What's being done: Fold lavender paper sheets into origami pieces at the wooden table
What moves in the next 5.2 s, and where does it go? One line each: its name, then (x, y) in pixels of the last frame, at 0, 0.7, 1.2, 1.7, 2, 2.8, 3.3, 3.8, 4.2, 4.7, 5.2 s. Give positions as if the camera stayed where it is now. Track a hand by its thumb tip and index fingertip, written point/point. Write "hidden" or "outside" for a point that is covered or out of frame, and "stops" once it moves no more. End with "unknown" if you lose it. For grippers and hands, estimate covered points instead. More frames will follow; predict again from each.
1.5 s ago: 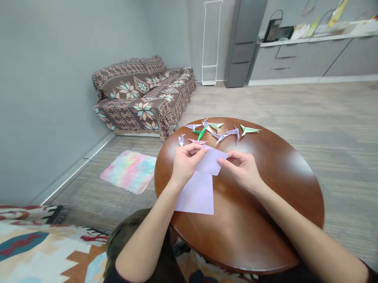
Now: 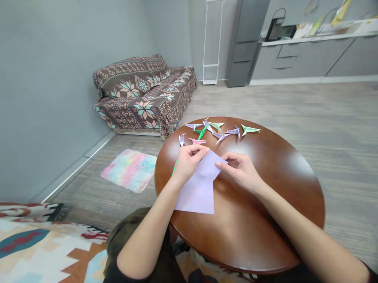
small folded lavender paper: (211, 164) (214, 171) (214, 173) (215, 171) (215, 172) (216, 173) (217, 169) stops
left hand: (210, 150)/(210, 155) (221, 162)/(210, 161) (221, 166)/(216, 165) (220, 164)/(218, 165) (220, 163)/(217, 165) (218, 160)/(216, 161) (221, 157)/(217, 159) (219, 154)/(211, 156) (218, 158)/(217, 160) (219, 160)/(219, 165) (219, 161)/(220, 165)
right hand: (215, 164)/(219, 169) (218, 162)/(219, 163) (216, 167)/(215, 170) (217, 166)/(219, 170) (217, 167)/(218, 171) (218, 163)/(220, 160) (218, 161)/(220, 164) (218, 161)/(222, 158) (219, 162)/(223, 164) (218, 163)/(218, 165) (217, 165)/(215, 168)

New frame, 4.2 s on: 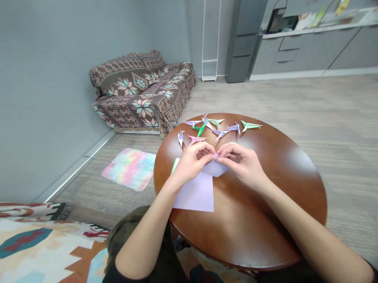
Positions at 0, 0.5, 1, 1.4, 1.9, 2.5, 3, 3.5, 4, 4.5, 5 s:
left hand: (217, 156)/(216, 157) (218, 158)/(218, 163) (219, 159)/(219, 163) (218, 158)/(219, 164) (218, 158)/(218, 162) (218, 158)/(219, 162) (220, 158)/(219, 158) (221, 158)/(219, 159) (220, 157)/(219, 159) (217, 152)/(217, 147) (220, 158)/(217, 157)
right hand: (218, 159)/(222, 161) (217, 161)/(217, 163) (216, 162)/(214, 166) (216, 162)/(215, 166) (216, 162)/(215, 164) (216, 161)/(216, 164) (216, 160)/(216, 165) (216, 161)/(216, 165) (216, 161)/(217, 165) (216, 162)/(217, 167) (216, 161)/(219, 161)

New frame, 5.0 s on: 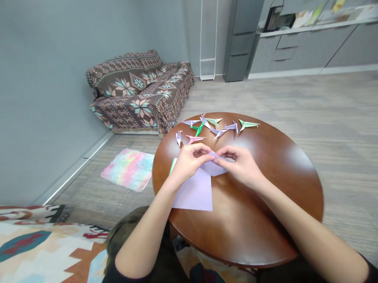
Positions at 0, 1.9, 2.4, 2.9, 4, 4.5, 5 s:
small folded lavender paper: (214, 165) (212, 164) (214, 162) (223, 156) (224, 159) (224, 161) (219, 157)
left hand: (217, 157)/(214, 156) (211, 153)/(208, 155) (212, 151)/(208, 154) (217, 151)/(210, 154) (215, 153)/(215, 152) (220, 157)/(216, 160) (216, 155)/(212, 158)

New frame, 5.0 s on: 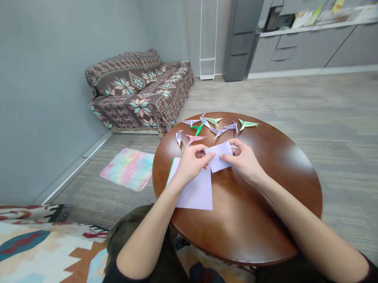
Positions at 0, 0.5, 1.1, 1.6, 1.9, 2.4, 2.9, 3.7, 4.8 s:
small folded lavender paper: (219, 156) (215, 154) (216, 154) (218, 155) (217, 157) (216, 156) (209, 159) (213, 164) (219, 154)
left hand: (217, 154)/(213, 158) (212, 152)/(208, 157) (213, 151)/(212, 145) (215, 152)/(211, 150) (216, 154)/(211, 154) (216, 153)/(211, 157) (215, 152)/(214, 154) (218, 152)/(218, 156) (223, 158)/(219, 150)
right hand: (219, 157)/(225, 147) (218, 158)/(223, 149) (223, 146)/(222, 149) (225, 145)/(227, 152) (215, 157)/(213, 155) (214, 156)/(212, 155) (213, 162)/(214, 166) (215, 155)/(217, 160) (218, 153)/(220, 151)

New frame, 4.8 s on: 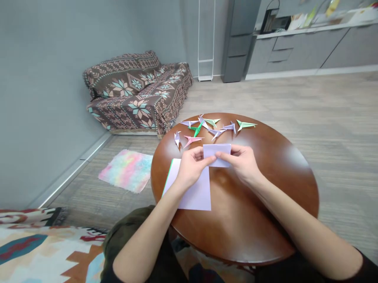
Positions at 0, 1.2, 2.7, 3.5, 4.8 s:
small folded lavender paper: (217, 155) (212, 157) (217, 163) (219, 167) (213, 162)
left hand: (220, 158)/(216, 151) (214, 157)/(208, 152) (217, 156)/(216, 157) (218, 158)/(217, 161) (213, 153)/(213, 155)
right hand: (215, 154)/(217, 152) (214, 160)/(214, 162) (217, 154)/(218, 156) (218, 155)/(220, 157) (215, 157)/(215, 162)

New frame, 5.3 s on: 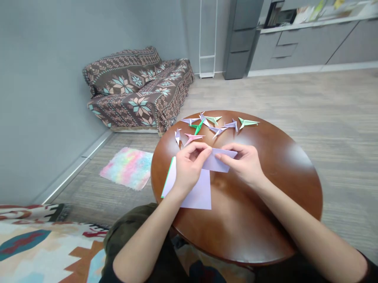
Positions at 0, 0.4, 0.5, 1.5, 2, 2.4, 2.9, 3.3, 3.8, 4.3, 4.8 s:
small folded lavender paper: (219, 160) (222, 153) (223, 153) (219, 150) (219, 150) (222, 159) (210, 153) (207, 139) (216, 149) (213, 152) (214, 153)
left hand: (211, 149)/(210, 153) (213, 152)/(211, 155) (213, 152)/(211, 155) (200, 152)/(200, 155) (207, 150)/(205, 153) (211, 157)/(208, 161) (201, 151)/(198, 155) (196, 143)/(193, 146) (216, 163)/(213, 160) (203, 143)/(209, 146) (206, 150)/(212, 149)
right hand: (215, 155)/(220, 157) (214, 157)/(225, 146) (214, 157)/(225, 146) (219, 151)/(227, 144) (217, 154)/(222, 146) (216, 160)/(218, 151) (217, 157)/(221, 149) (221, 145)/(220, 143) (221, 146)/(223, 152) (217, 152)/(220, 157) (219, 146)/(221, 154)

